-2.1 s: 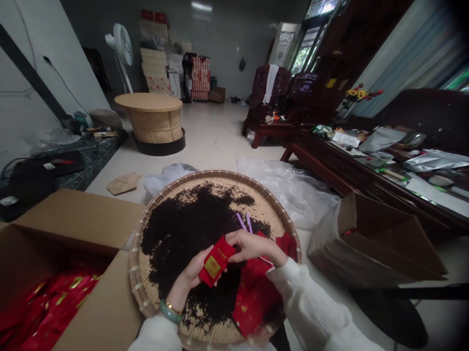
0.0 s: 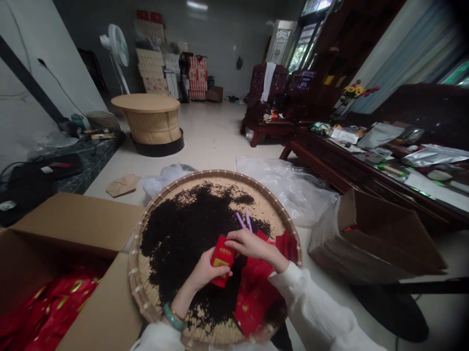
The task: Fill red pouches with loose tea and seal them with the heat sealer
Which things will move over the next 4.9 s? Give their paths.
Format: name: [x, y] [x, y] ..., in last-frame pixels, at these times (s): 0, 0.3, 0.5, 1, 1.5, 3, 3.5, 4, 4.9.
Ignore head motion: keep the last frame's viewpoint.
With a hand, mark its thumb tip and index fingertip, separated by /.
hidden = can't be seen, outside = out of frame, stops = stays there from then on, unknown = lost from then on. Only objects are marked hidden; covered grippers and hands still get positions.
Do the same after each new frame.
red tea pouch with gold label: [222, 260] [221, 256] [221, 253] [216, 256] [209, 267] [220, 268] [219, 265] [221, 270] [220, 265]
left hand: [232, 269]/[227, 254] [231, 261]/[225, 250] [232, 265]/[225, 248] [222, 266]/[226, 250] [203, 277]/[226, 261] [224, 251]/[225, 251] [218, 248]/[224, 254] [221, 254]/[221, 265] [213, 257]/[224, 256]
right hand: [225, 243]/[230, 252] [222, 248]/[224, 246] [223, 239]/[223, 235] [220, 262]/[221, 264] [222, 289]/[214, 278] [221, 247]/[226, 251] [230, 249]/[222, 249] [228, 266]/[227, 265] [223, 261]/[220, 258]

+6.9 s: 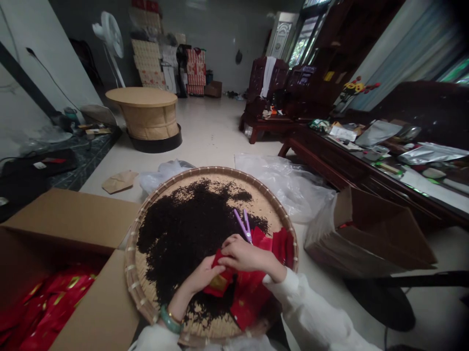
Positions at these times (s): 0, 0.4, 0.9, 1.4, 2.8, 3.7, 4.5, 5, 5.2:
red tea pouch with gold label: [219, 276] [215, 266] [217, 267] [219, 273] [212, 263] [210, 259] [205, 261] [209, 260] [211, 263]
purple heat sealer: [244, 226] [244, 226] [244, 226] [244, 226] [226, 241] [221, 239] [228, 246] [227, 239] [239, 242]
left hand: [228, 264]/[230, 263] [212, 243]/[221, 250] [226, 257]/[222, 252] [233, 279]/[228, 271] [224, 253]/[222, 249] [222, 259]/[219, 250] [216, 259]/[217, 250] [219, 260]/[219, 256] [220, 266]/[213, 268]
right hand: [219, 262]/[224, 267] [216, 247]/[218, 238] [217, 243]/[221, 247] [209, 249]/[221, 252] [230, 249]/[222, 234] [225, 248]/[219, 231] [237, 256]/[227, 234] [220, 267]/[210, 254] [208, 270]/[202, 261]

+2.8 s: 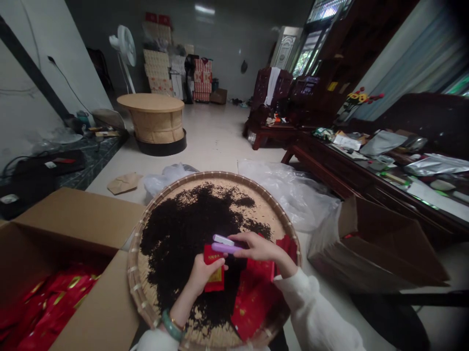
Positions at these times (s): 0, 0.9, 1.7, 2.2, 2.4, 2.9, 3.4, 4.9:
purple heat sealer: [229, 246] [225, 243] [232, 251] [233, 243] [245, 247] stops
left hand: [226, 258]/[224, 254] [225, 265]/[221, 255] [219, 264]/[220, 255] [222, 265]/[222, 262] [222, 272]/[216, 273] [225, 272]/[223, 267] [216, 254]/[219, 255] [215, 253]/[216, 255]
right hand: [233, 255]/[225, 239] [229, 253]/[222, 236] [241, 262]/[231, 239] [224, 271]/[214, 259] [211, 274]/[205, 265] [213, 266]/[210, 246] [216, 253]/[220, 257] [214, 254]/[214, 248]

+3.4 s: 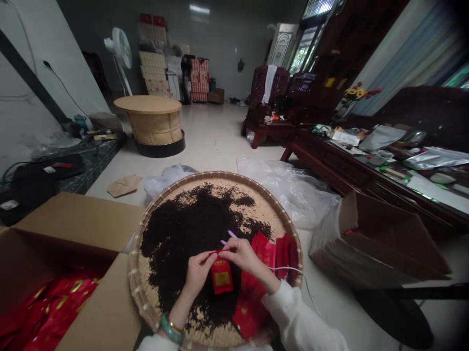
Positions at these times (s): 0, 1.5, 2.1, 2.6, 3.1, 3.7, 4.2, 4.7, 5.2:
red tea pouch with gold label: [221, 273] [215, 274] [217, 263] [214, 270] [215, 267] [221, 270] [214, 272] [211, 270] [214, 278]
purple heat sealer: [234, 242] [234, 242] [234, 242] [234, 242] [234, 242] [234, 242] [233, 242] [233, 238] [221, 252]
left hand: [216, 254]/[220, 256] [215, 253]/[217, 255] [215, 254]/[213, 253] [212, 254]/[211, 258] [210, 252]/[210, 252] [217, 253]/[214, 256] [224, 260]/[223, 255] [222, 258]/[220, 252] [229, 265]/[226, 264]
right hand: [216, 253]/[221, 257] [215, 255]/[214, 248] [217, 252]/[213, 253] [213, 270]/[215, 262] [215, 260]/[213, 254] [216, 251]/[217, 250] [223, 241]/[223, 238] [230, 245]/[228, 233] [215, 255]/[210, 253]

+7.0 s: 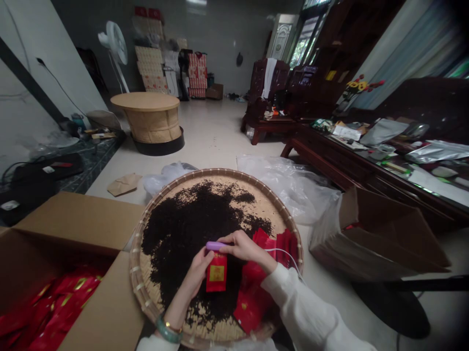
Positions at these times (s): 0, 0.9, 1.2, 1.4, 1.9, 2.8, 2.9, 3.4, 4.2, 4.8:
red tea pouch with gold label: [216, 271] [215, 275] [213, 278] [213, 277] [215, 266] [217, 268] [217, 271] [156, 252] hidden hidden
red tea pouch with gold label: hidden hidden hidden hidden hidden hidden hidden hidden [277, 247] [222, 264]
purple heat sealer: [221, 247] [219, 247] [218, 250] [219, 251] [224, 242] [240, 247] stops
left hand: [215, 250]/[220, 248] [213, 245]/[216, 243] [211, 247]/[215, 246] [212, 246]/[215, 244] [216, 247]/[218, 254] [217, 251]/[219, 257] [217, 251]/[223, 257] [143, 243]/[156, 233] [208, 244]/[217, 240] [227, 257]/[226, 257]
right hand: [215, 249]/[212, 245] [214, 251]/[209, 245] [213, 254]/[210, 250] [213, 253]/[210, 248] [219, 246]/[216, 237] [215, 242]/[219, 248] [215, 243]/[222, 251] [255, 237]/[254, 234] [271, 239]/[268, 242] [239, 237]/[229, 230]

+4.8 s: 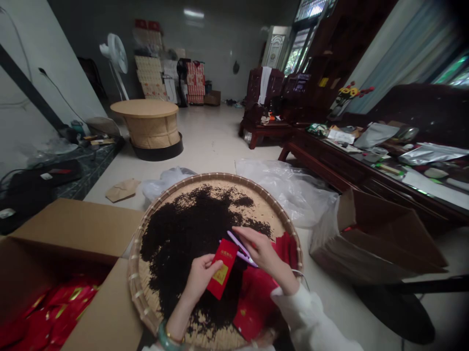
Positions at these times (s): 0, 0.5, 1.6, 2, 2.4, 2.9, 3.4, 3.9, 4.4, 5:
red tea pouch with gold label: [221, 268] [220, 269] [214, 271] [216, 282] [214, 281] [214, 283] [210, 277] [204, 281] [205, 287] [205, 292]
left hand: [226, 262]/[226, 261] [222, 261]/[221, 258] [216, 267]/[218, 264] [218, 270]/[224, 266] [218, 274]/[225, 266] [216, 269]/[221, 273] [213, 273]/[221, 272] [197, 268]/[211, 259] [201, 284]/[216, 263] [206, 296]/[193, 291]
right hand: [238, 241]/[228, 233] [223, 251]/[219, 243] [211, 287]/[215, 291] [213, 284]/[222, 294] [212, 288]/[221, 296] [211, 297]/[213, 293] [215, 286]/[212, 291] [222, 229]/[228, 212] [187, 260]/[194, 228] [175, 284]/[170, 279]

